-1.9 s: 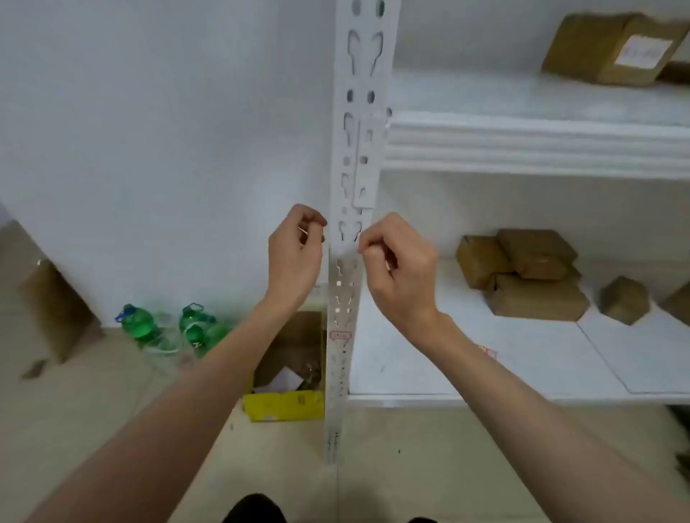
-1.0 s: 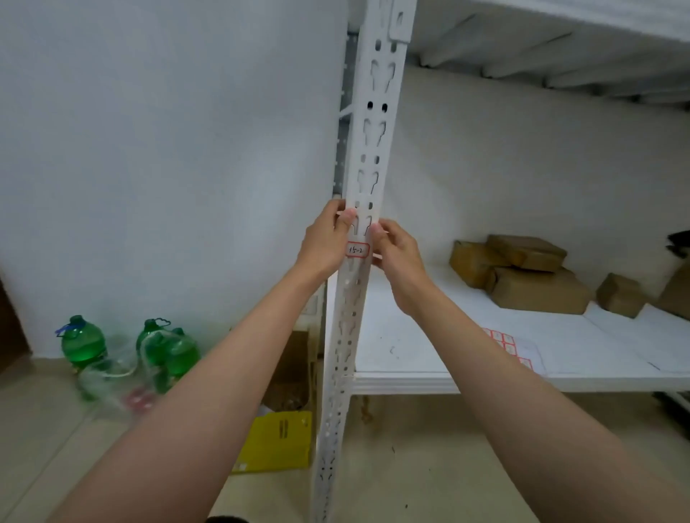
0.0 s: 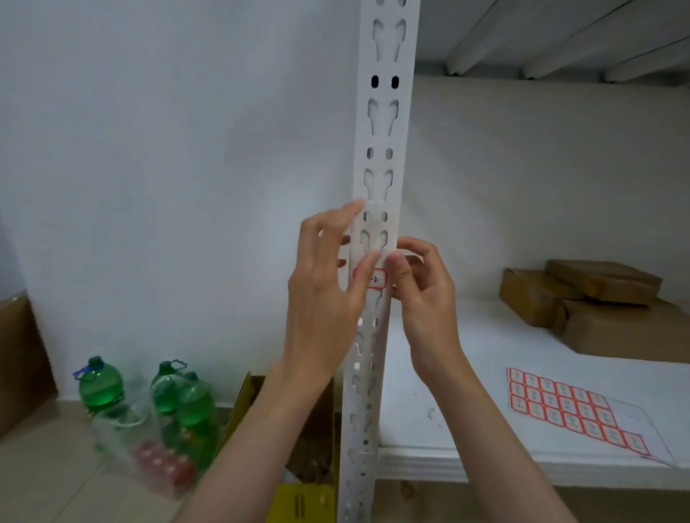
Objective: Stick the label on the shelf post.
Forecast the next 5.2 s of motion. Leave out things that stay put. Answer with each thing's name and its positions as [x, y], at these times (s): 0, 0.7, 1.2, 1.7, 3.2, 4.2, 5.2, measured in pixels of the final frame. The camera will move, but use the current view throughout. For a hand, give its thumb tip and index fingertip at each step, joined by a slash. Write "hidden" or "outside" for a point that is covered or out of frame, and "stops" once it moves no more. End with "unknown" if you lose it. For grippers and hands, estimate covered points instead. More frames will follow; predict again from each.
left hand: [377, 247]/[359, 204] [405, 262]/[353, 227] [407, 265]/[353, 221] [405, 266]/[356, 220] [386, 266]/[382, 244] [362, 269]/[377, 255] [362, 258]/[372, 247]
right hand: [393, 249]/[389, 243] [397, 263]/[390, 251] [397, 266]/[392, 251] [396, 268]/[391, 252] [395, 272]/[389, 251] [375, 279]/[383, 277] [391, 273]/[393, 267]

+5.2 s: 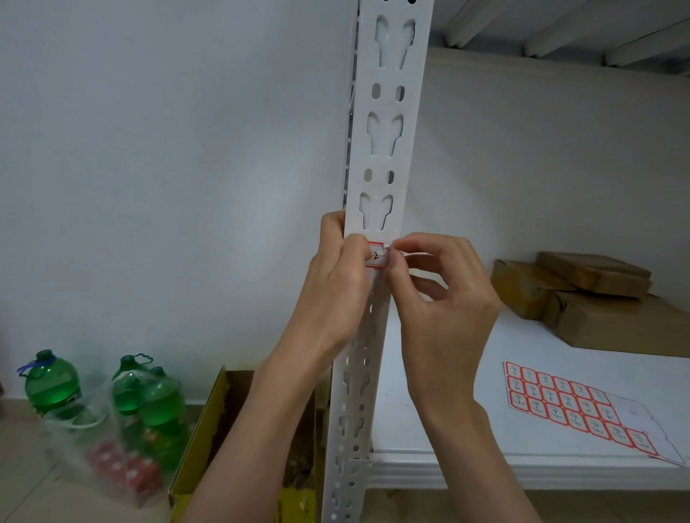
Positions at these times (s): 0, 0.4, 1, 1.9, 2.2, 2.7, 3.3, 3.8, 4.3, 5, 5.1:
left hand: [360, 230]/[372, 218] [365, 232]/[376, 225] [366, 235]/[374, 232] [371, 228]/[375, 226] [374, 232]/[374, 223] [374, 238]/[373, 223] [364, 230]/[363, 201] [365, 229]/[362, 204] stops
right hand: [395, 248]/[398, 241] [385, 249]/[392, 240] [387, 246]/[391, 246] [400, 244]/[408, 250] [437, 269]/[436, 264] [438, 377]/[440, 374] [426, 262]/[418, 249] [385, 248]/[394, 236] [375, 241]/[381, 240] [379, 242]/[379, 246] [381, 241]/[379, 246]

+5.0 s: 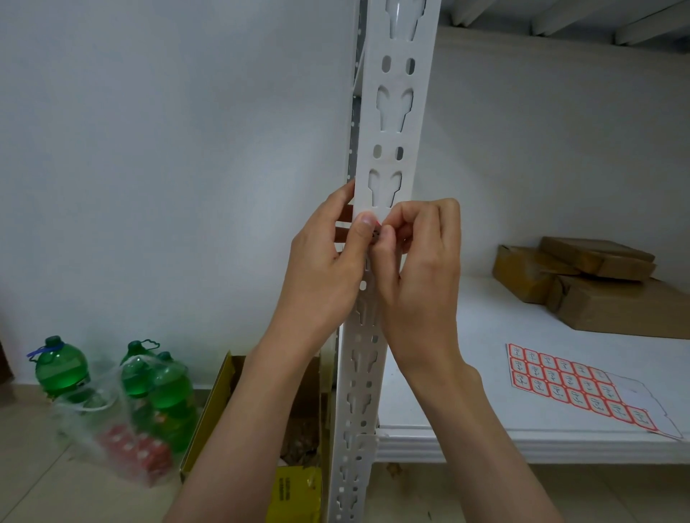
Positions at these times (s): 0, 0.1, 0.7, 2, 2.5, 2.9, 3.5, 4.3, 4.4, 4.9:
left hand: [370, 208]/[366, 186] [370, 207]/[366, 185] [363, 209]/[361, 183] [392, 234]/[365, 178] [392, 235]/[368, 179] [391, 236]/[370, 187] [390, 237]/[372, 201] [389, 236]/[373, 201] [390, 237]/[372, 201] [397, 217]/[369, 205]
right hand: [387, 219]/[387, 224] [390, 218]/[388, 224] [395, 224]/[390, 226] [416, 191]/[418, 192] [436, 262]/[431, 253] [434, 343]/[429, 344] [455, 373]/[440, 374] [449, 333]/[436, 334] [441, 301]/[427, 297] [419, 224]/[402, 212]

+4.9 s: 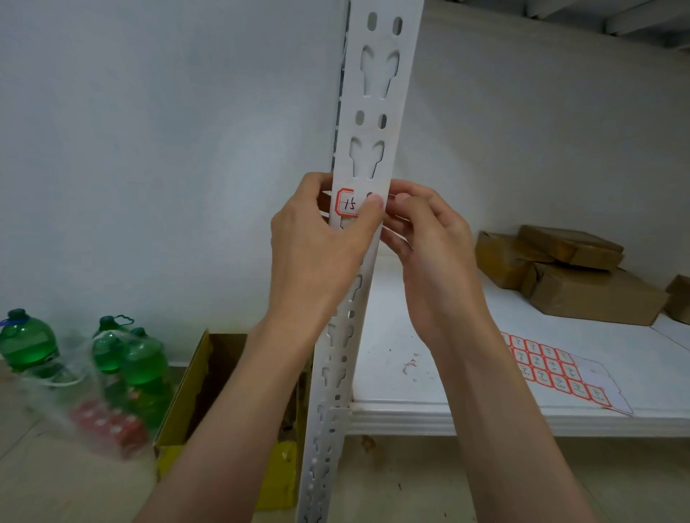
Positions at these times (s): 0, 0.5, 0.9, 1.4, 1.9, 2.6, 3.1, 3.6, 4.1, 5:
left hand: [378, 190]/[351, 178] [386, 191]/[356, 188] [388, 191]/[358, 188] [386, 187]/[346, 187] [376, 199]/[352, 175] [369, 196]/[350, 168] [368, 201]/[348, 173] [370, 202]/[349, 173] [372, 203]/[356, 180] [383, 193]/[354, 189]
right hand: [400, 199]/[383, 186] [399, 207]/[380, 193] [399, 208]/[382, 195] [406, 211]/[383, 197] [379, 203]/[380, 184] [375, 204]/[376, 196] [399, 206]/[398, 203] [418, 204]/[422, 207] [396, 309]/[406, 327] [413, 254]/[400, 238]

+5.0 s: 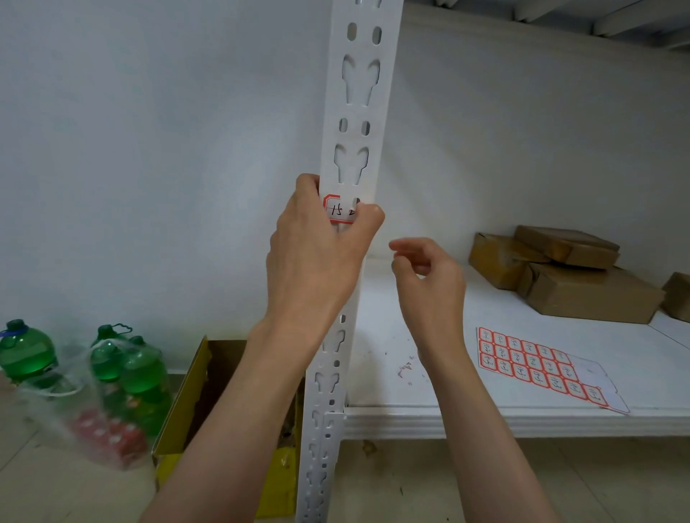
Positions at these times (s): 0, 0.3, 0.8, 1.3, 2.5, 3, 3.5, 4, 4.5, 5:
left hand: [370, 198]/[341, 195] [367, 198]/[335, 194] [364, 192]/[345, 185] [365, 193]/[347, 188] [359, 196]/[348, 191] [334, 192]/[348, 207] [339, 192]/[350, 209] [335, 198]/[342, 211] [338, 197]/[341, 213] [363, 197]/[353, 198]
right hand: [403, 258]/[390, 241] [398, 235]/[385, 216] [396, 228]/[379, 210] [391, 226]/[375, 211] [380, 215]/[373, 199] [374, 211]/[377, 197] [368, 211]/[372, 207] [365, 210]/[365, 208] [386, 215]/[405, 216] [413, 210]/[419, 209]

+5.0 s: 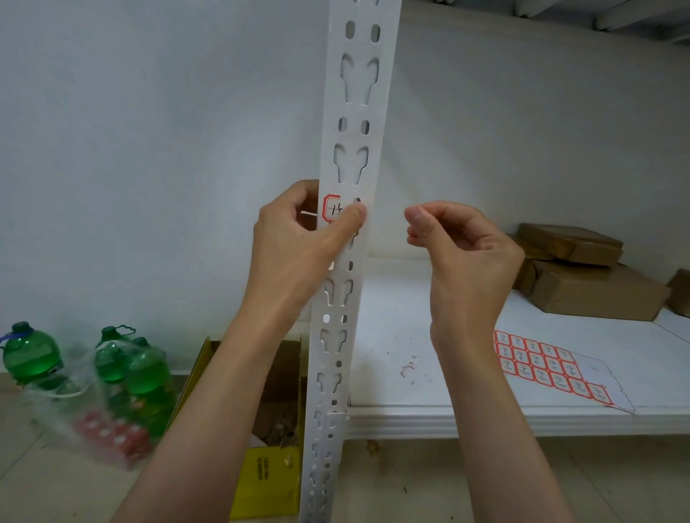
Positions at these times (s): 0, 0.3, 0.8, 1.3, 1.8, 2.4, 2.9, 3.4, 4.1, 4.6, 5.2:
left hand: [364, 196]/[354, 197] [330, 186]/[349, 216] [340, 195]/[350, 207] [342, 195]/[350, 205] [340, 196]/[350, 200] [340, 196]/[353, 197] [340, 196]/[353, 196] [340, 196]/[350, 195] [338, 196]/[349, 194] [351, 206]/[350, 195] [353, 199]/[346, 185]
right hand: [414, 208]/[420, 207] [372, 215]/[384, 196] [365, 213]/[371, 206] [367, 212]/[372, 208] [416, 224]/[427, 228] [425, 276]/[408, 273] [400, 308]/[402, 324] [411, 341]/[415, 334] [422, 309]/[411, 296] [417, 284]/[406, 255] [393, 196]/[389, 176]

